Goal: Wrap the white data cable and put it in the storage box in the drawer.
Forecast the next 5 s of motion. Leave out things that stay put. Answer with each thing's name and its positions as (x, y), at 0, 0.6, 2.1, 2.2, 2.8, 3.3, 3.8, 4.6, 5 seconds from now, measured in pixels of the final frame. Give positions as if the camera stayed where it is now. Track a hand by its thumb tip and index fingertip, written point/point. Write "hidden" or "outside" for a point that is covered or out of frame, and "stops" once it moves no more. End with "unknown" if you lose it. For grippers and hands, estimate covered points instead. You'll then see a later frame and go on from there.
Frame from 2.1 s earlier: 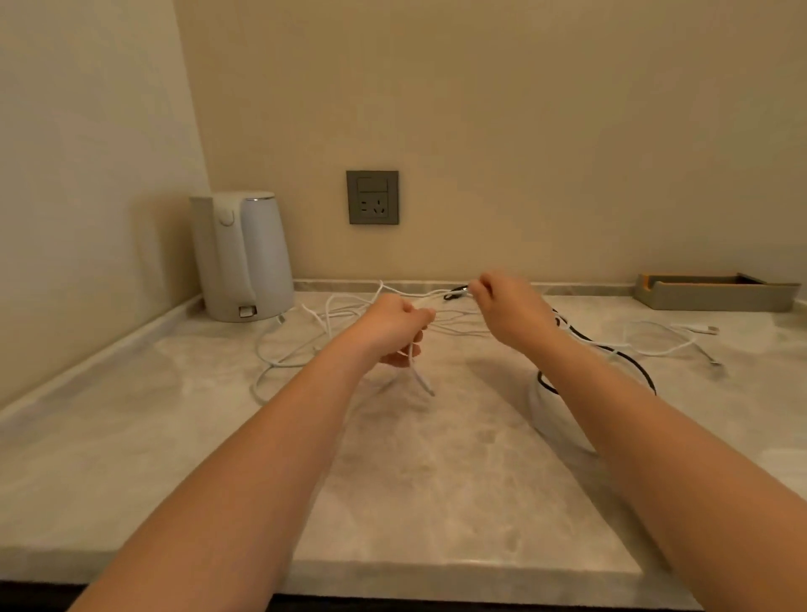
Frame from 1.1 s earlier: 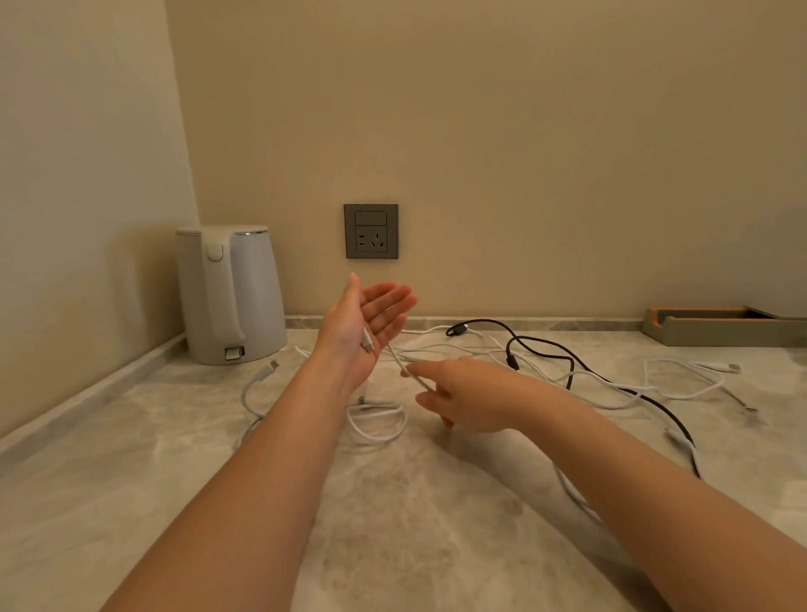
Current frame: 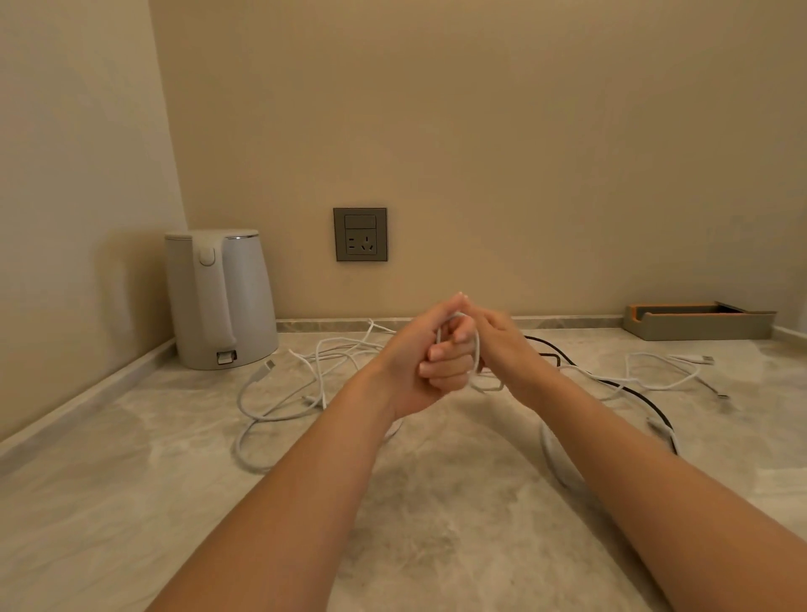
white data cable: (474, 343) (384, 347) (454, 373) (438, 310) (435, 291) (447, 328) (407, 367) (388, 354) (416, 360)
left hand: (470, 295)/(464, 342) (332, 284)/(361, 294) (449, 307)/(437, 345) (431, 301)/(423, 336) (376, 291)/(377, 320) (402, 305)/(405, 334) (386, 281)/(400, 309) (371, 283)/(395, 313) (428, 297)/(448, 359)
right hand: (457, 297)/(445, 337) (405, 385)/(420, 392) (441, 288)/(432, 343) (443, 299)/(430, 350) (485, 293)/(499, 317) (480, 343)/(485, 342) (421, 350)/(422, 369) (394, 363)/(399, 359) (412, 343)/(442, 323)

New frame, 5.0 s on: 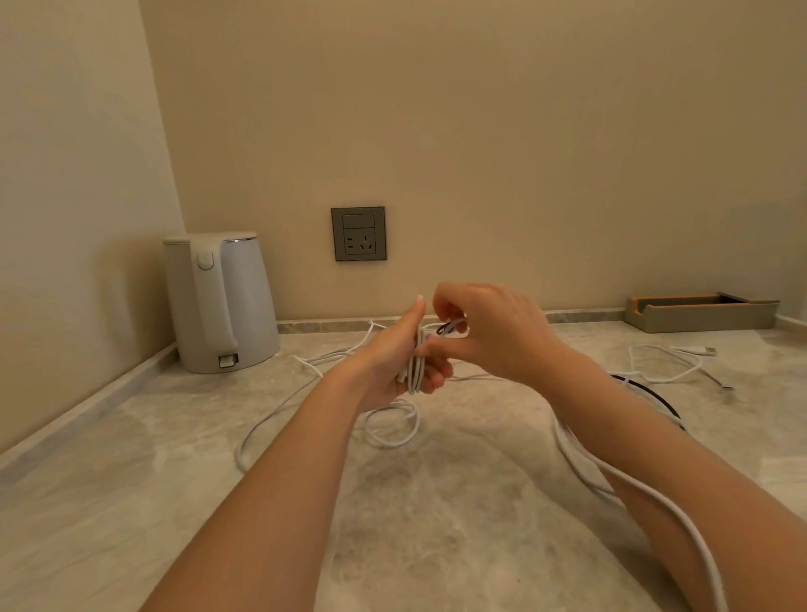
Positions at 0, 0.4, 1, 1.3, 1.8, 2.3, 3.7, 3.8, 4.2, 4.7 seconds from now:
white data cable: (417, 360) (424, 361) (433, 348) (432, 335) (396, 329) (386, 340) (430, 376) (433, 372) (435, 340) (420, 347)
left hand: (427, 295)/(449, 357) (448, 290)/(451, 370) (423, 343)/(413, 372) (440, 337)/(424, 371) (403, 294)/(413, 322) (345, 286)/(377, 296) (425, 293)/(427, 357) (424, 288)/(427, 351) (407, 291)/(433, 331) (396, 306)/(396, 345)
right hand: (413, 342)/(442, 321) (425, 332)/(442, 324) (448, 356)/(454, 364) (463, 319)/(480, 338) (420, 351)/(421, 367) (398, 368)/(389, 375) (412, 330)/(440, 347) (416, 323)/(441, 342) (439, 301)/(457, 338) (438, 326)/(442, 358)

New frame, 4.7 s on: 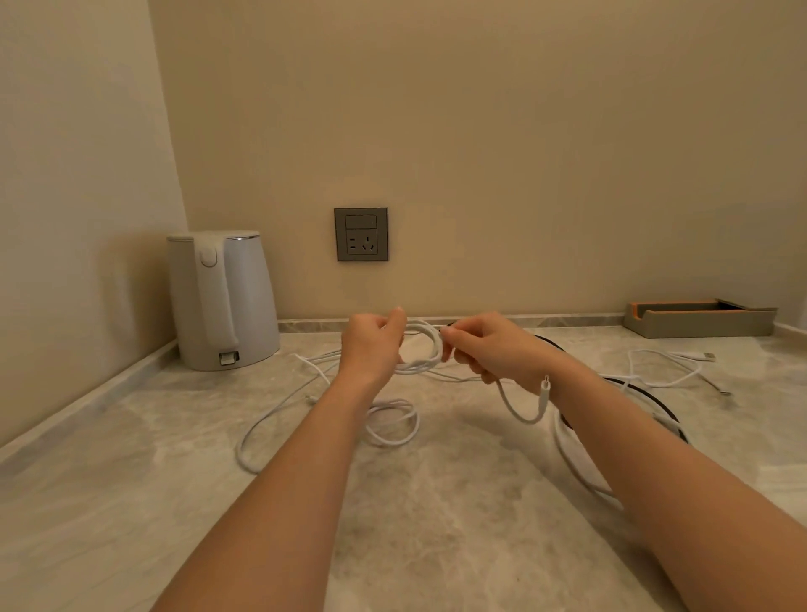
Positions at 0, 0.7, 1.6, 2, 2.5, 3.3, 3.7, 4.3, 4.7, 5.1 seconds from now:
white data cable: (421, 347) (380, 328) (442, 373) (424, 327) (397, 340) (423, 330) (427, 323) (435, 319) (437, 318) (433, 312)
left hand: (398, 306)/(397, 345) (332, 304)/(353, 332) (448, 305)/(431, 360) (414, 287)/(411, 327) (376, 305)/(388, 344) (399, 303)/(432, 339) (401, 294)/(431, 322) (413, 293)/(442, 319) (412, 294)/(442, 320) (406, 296)/(438, 317)
right hand: (439, 326)/(443, 358) (384, 369)/(400, 386) (439, 336)/(462, 361) (429, 328)/(425, 352) (399, 344)/(404, 336) (423, 330)/(424, 333) (425, 316)/(430, 319) (446, 301)/(440, 310) (446, 299)/(438, 310) (441, 302)/(443, 288)

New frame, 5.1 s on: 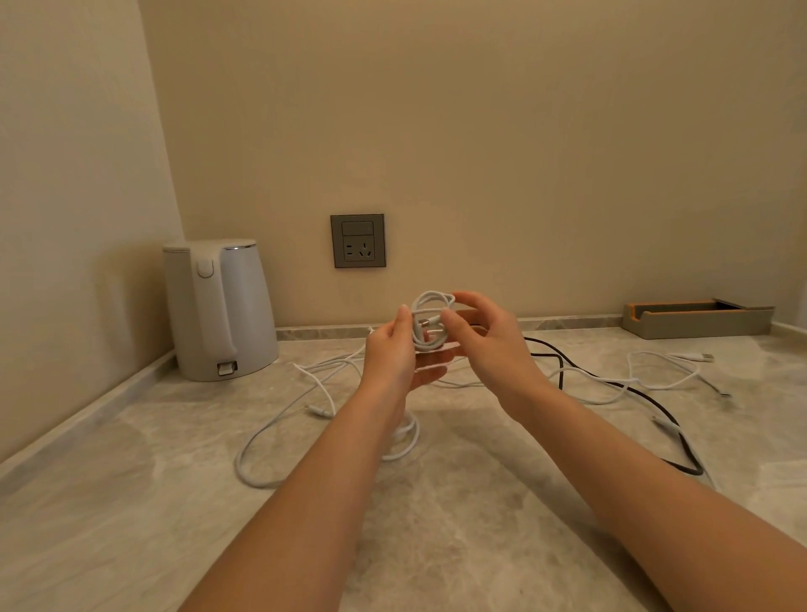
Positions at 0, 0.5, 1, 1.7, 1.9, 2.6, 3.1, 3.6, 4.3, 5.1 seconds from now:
white data cable: (431, 321) (447, 337) (546, 405) outside outside outside outside outside hidden hidden
left hand: (404, 304)/(437, 325) (430, 325)/(430, 330) (506, 377)/(502, 391) outside outside outside outside outside outside (399, 421)/(382, 420)
right hand: (440, 310)/(441, 295) (450, 324)/(441, 321) (527, 355)/(510, 372) outside outside outside outside outside outside (444, 410)/(440, 419)

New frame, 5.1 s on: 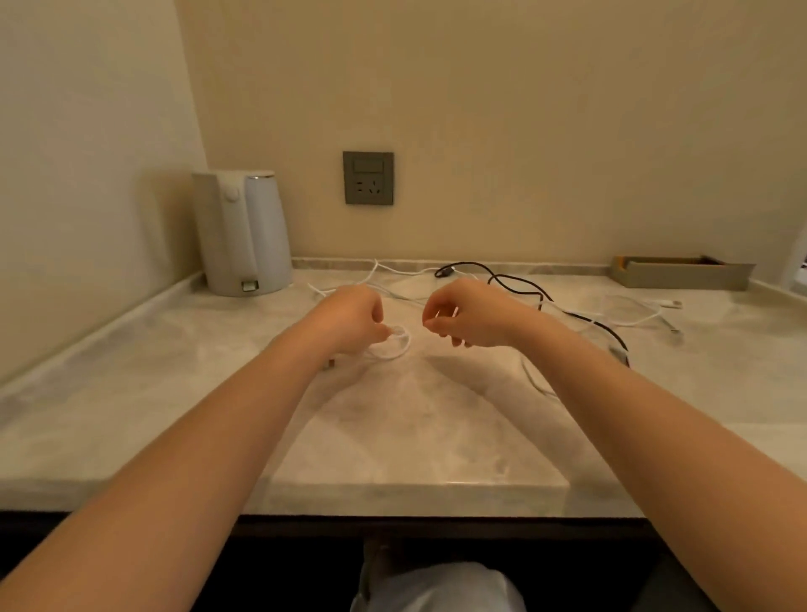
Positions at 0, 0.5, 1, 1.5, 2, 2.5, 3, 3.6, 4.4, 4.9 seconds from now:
white data cable: hidden (415, 300) (464, 229) (460, 222) (416, 266) (433, 223) (425, 255) (393, 307) (411, 259) (393, 276)
left hand: (392, 327)/(379, 327) (368, 280)/(355, 271) (367, 287)/(337, 264) (363, 253)/(367, 275) (416, 258)/(405, 287) (388, 257)/(378, 284) (387, 224)/(381, 247) (352, 222)/(365, 232) (421, 229)/(415, 270) (379, 218)/(387, 240)
right hand: (429, 320)/(426, 328) (412, 306)/(419, 294) (477, 231)/(460, 243) (495, 221)/(476, 226) (417, 269)/(405, 255) (454, 224)/(457, 238) (438, 252)/(441, 267) (410, 321)/(412, 335) (415, 238)/(417, 245) (392, 277)/(382, 277)

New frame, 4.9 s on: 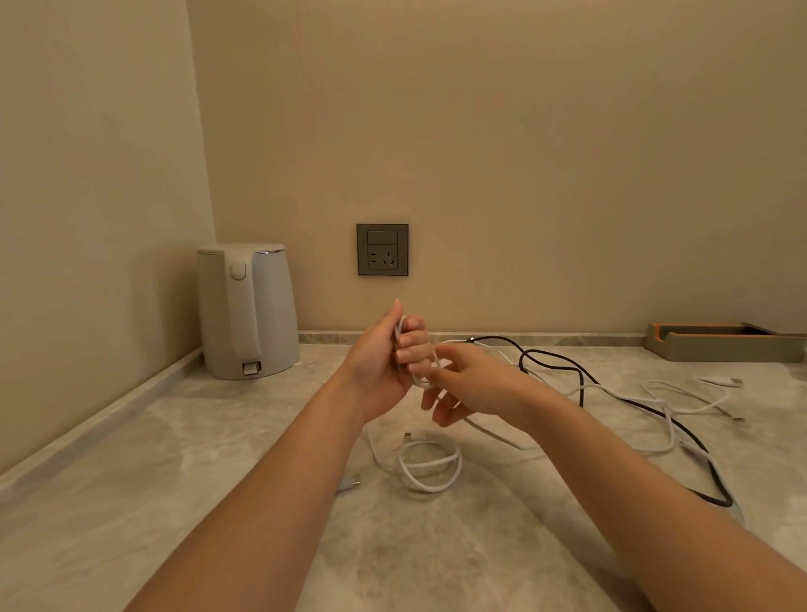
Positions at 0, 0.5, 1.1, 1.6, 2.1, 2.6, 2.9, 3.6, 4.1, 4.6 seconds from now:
white data cable: (419, 366) (421, 354) (404, 349) (370, 348) (352, 383) (438, 372) (436, 371) (399, 356) (393, 362) (438, 378)
left hand: (403, 299)/(413, 327) (403, 299)/(414, 315) (381, 289)/(382, 305) (313, 308)/(326, 306) (315, 326)/(334, 326) (429, 304)/(464, 372) (451, 316)/(461, 368) (375, 300)/(401, 309) (370, 306)/(399, 325) (425, 304)/(487, 366)
right hand: (417, 366)/(405, 366) (438, 345)/(433, 344) (431, 351)/(431, 362) (388, 383)/(400, 395) (384, 412)/(401, 433) (437, 316)/(450, 336) (443, 319)/(449, 353) (420, 408)/(398, 380) (407, 369)/(429, 388) (430, 340)/(451, 348)

